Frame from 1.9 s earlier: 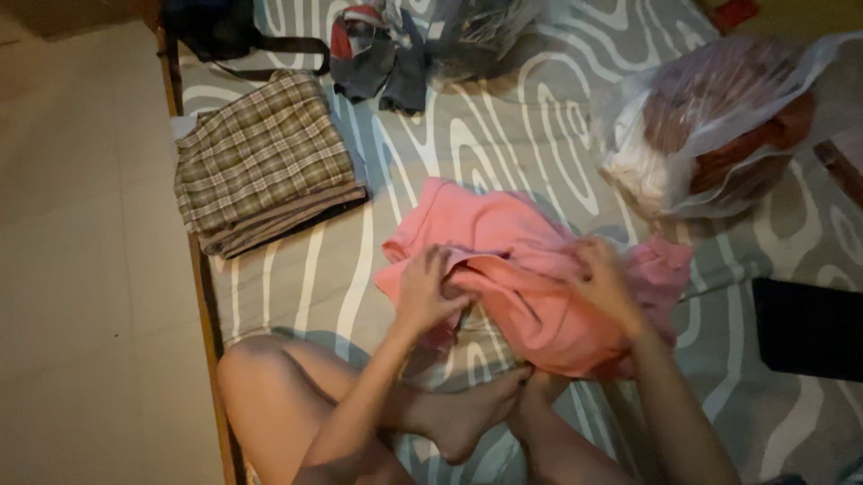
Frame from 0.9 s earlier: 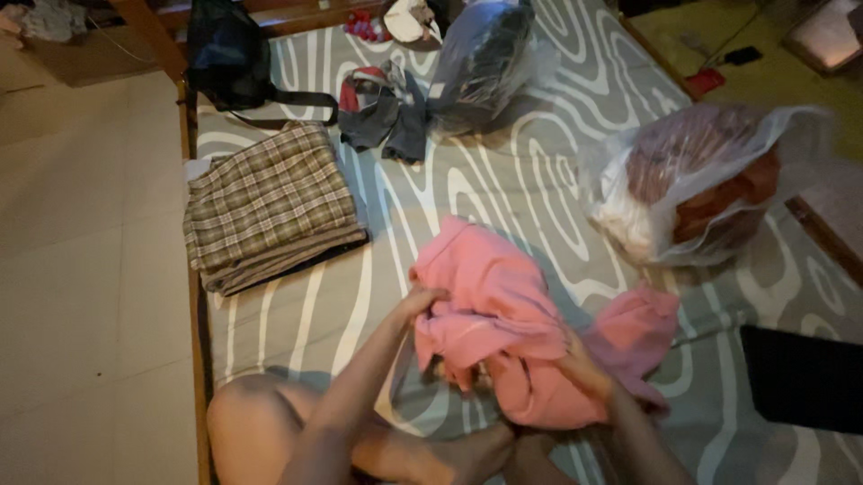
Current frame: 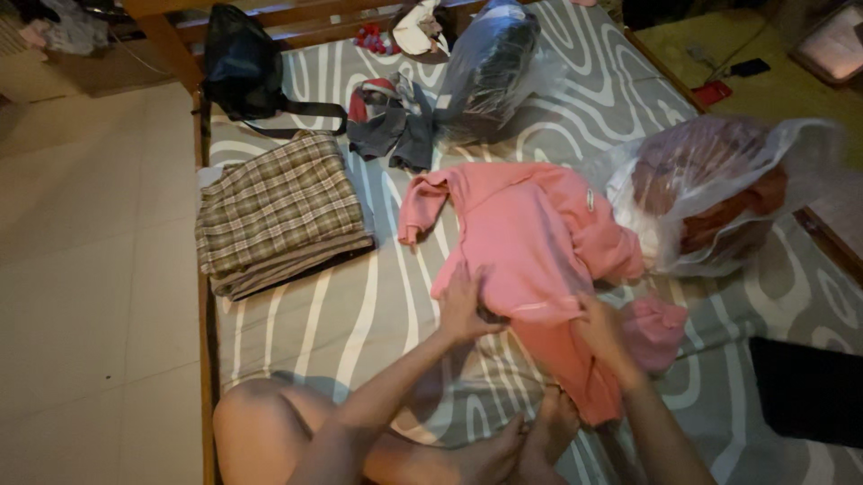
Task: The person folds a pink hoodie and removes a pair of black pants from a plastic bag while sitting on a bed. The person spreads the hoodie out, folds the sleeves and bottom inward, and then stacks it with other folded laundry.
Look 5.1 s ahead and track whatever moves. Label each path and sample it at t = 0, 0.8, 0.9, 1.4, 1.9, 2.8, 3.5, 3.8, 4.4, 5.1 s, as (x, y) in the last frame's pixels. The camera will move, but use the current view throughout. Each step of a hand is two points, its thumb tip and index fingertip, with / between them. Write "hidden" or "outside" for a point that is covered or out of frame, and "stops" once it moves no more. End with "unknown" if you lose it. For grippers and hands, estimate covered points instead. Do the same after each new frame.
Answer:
pink hoodie: (533, 263) (543, 294) (536, 293) (560, 299) (560, 340) (585, 323) (554, 322) (564, 338) (564, 325) (529, 305)
left hand: (498, 327)/(480, 268) (523, 369)/(507, 317) (510, 337)/(493, 285) (491, 247)/(490, 222) (499, 337)/(509, 326) (605, 389)/(623, 341) (505, 300)/(487, 273) (541, 358)/(535, 310) (509, 282)/(506, 268) (412, 271)/(415, 276)
right hand: (576, 315)/(575, 295) (537, 313)/(523, 289) (533, 317)/(531, 291) (533, 391)/(538, 354) (627, 304)/(651, 265) (507, 335)/(509, 310) (508, 294)/(508, 267) (507, 322)/(503, 294) (573, 308)/(571, 275) (793, 270)/(806, 233)

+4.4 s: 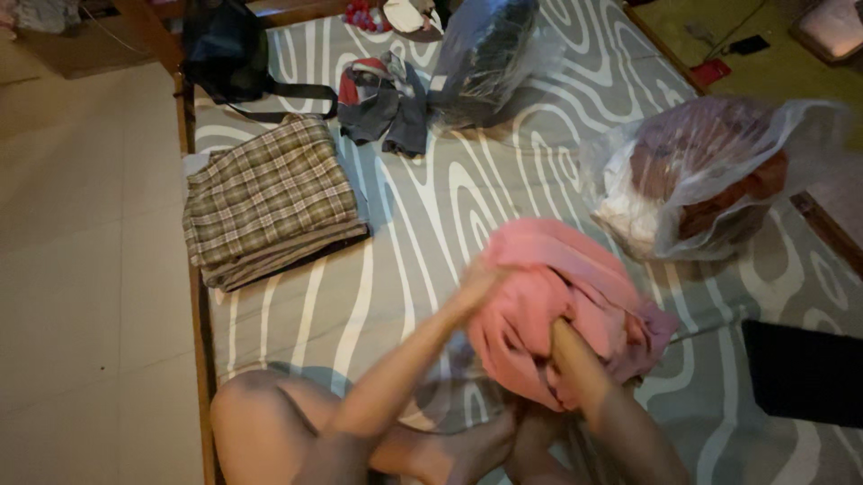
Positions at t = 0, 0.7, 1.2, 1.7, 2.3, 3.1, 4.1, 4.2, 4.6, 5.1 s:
pink hoodie: (560, 307) (525, 288) (499, 275) (492, 277) (523, 310) (537, 310) stops
left hand: (505, 265)/(502, 251) (407, 256)/(411, 261) (394, 233)/(382, 223) (514, 336)/(517, 323) (461, 289)/(453, 269) (465, 309)/(434, 281) (479, 313)/(477, 295) (483, 309)/(479, 295) (514, 332)/(513, 322) (519, 311)/(505, 301)
right hand: (568, 290)/(566, 258) (786, 249)/(800, 212) (641, 262)/(639, 240) (539, 329)/(543, 312) (587, 319)/(613, 293) (524, 340)/(532, 343) (495, 359)/(495, 355) (492, 354)/(492, 350) (482, 333)/(481, 328) (495, 283)/(497, 277)

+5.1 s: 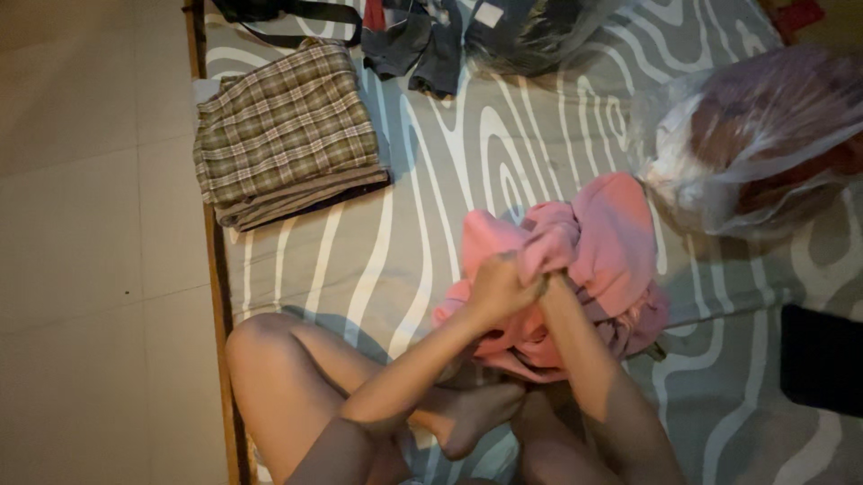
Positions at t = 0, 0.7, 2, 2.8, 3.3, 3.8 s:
pink hoodie: (566, 276) (566, 284) (537, 274) stops
small white and pink lip balm tube: hidden hidden (569, 280) (544, 270) (538, 276) (538, 263)
left hand: (542, 279)/(527, 268) (504, 244)/(504, 230) (537, 295)/(552, 268) (535, 269)/(538, 266) (527, 267)/(528, 277) (526, 262)/(528, 266)
right hand: (517, 244)/(520, 238) (507, 255)/(509, 244) (585, 279)/(567, 270) (554, 282)/(557, 269) (556, 277)/(553, 269) (557, 271)/(563, 261)

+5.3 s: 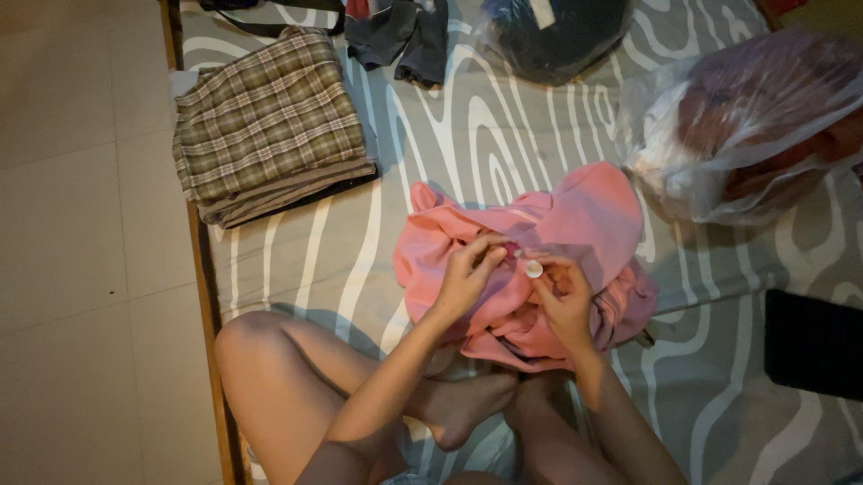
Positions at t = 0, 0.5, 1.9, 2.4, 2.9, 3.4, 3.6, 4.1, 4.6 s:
pink hoodie: (526, 267) (526, 267) (526, 267) (526, 267) (537, 264) (529, 231) (530, 238) (531, 239) (520, 257)
small white and pink lip balm tube: (526, 263) (533, 271) (588, 280) (699, 309) (790, 466) stops
left hand: (503, 252)/(510, 243) (514, 263)/(516, 261) (549, 273)/(550, 255) (550, 284)/(553, 245) (559, 282)/(569, 229) (467, 135)/(434, 107) (510, 189)/(504, 175) (569, 341)/(567, 316) (555, 317)/(554, 307)
right hand: (534, 277)/(540, 262) (532, 279)/(535, 266) (555, 281)/(557, 268) (671, 313)/(683, 310) (621, 309)/(631, 298) (642, 258)/(623, 244) (648, 239)/(621, 221) (621, 261)/(652, 247) (601, 270)/(608, 253)

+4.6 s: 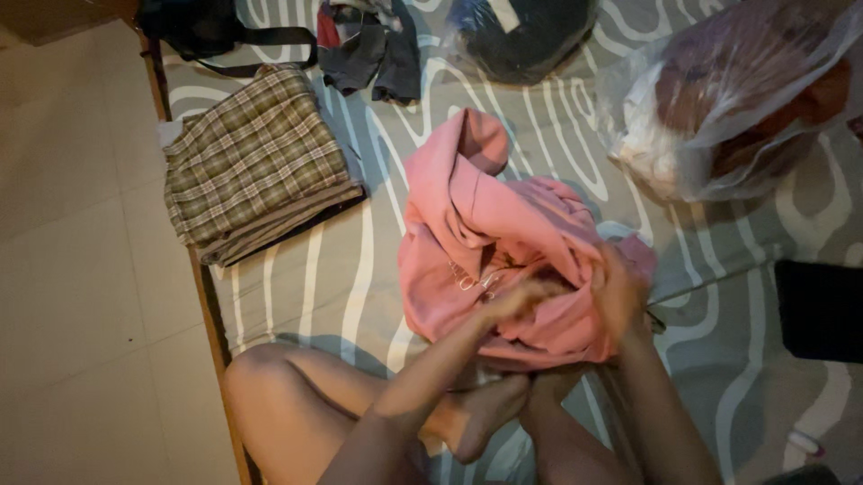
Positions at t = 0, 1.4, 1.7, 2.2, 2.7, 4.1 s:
pink hoodie: (510, 256) (478, 256) (475, 249) (479, 244) (499, 230) (460, 211)
left hand: (552, 312)/(552, 301) (457, 217)/(454, 224) (436, 271)/(436, 265) (467, 282)/(454, 223) (448, 211)/(450, 195) (556, 228)/(546, 213)
right hand: (590, 259)/(594, 240) (519, 268)/(518, 252) (556, 258)/(565, 236) (516, 325)/(535, 275) (615, 242)/(622, 222) (527, 194)/(520, 185)

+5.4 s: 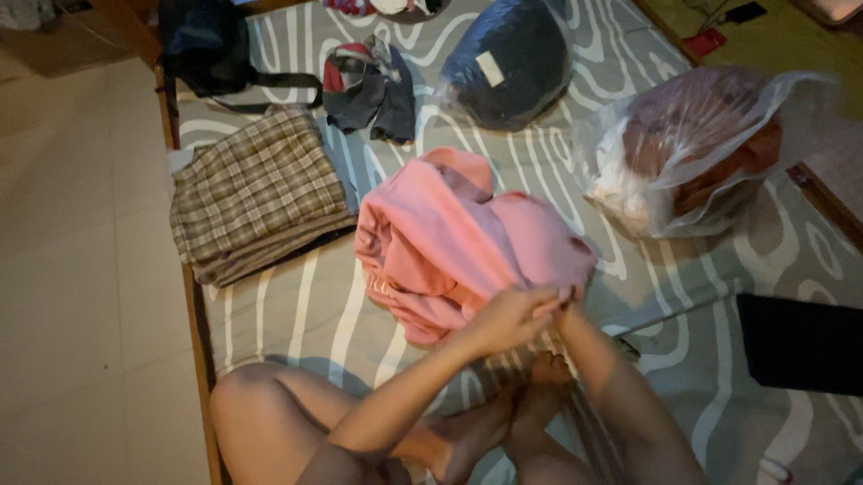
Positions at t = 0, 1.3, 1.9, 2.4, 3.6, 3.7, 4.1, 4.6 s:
pink hoodie: (465, 247) (468, 250) (473, 268) (482, 261) (454, 263) stops
left hand: (548, 310)/(553, 296) (555, 329)/(543, 320) (462, 243)/(467, 241) (458, 247)/(462, 231) (540, 315)/(540, 302) (540, 319)/(536, 308) (538, 336)/(538, 324) (515, 314)/(521, 292)
right hand: (527, 253)/(523, 244) (548, 249)/(545, 243) (612, 289)/(610, 283) (850, 315)/(848, 304) (559, 325)/(577, 325) (565, 320)/(588, 325) (569, 331)/(576, 304) (573, 307)/(578, 296)

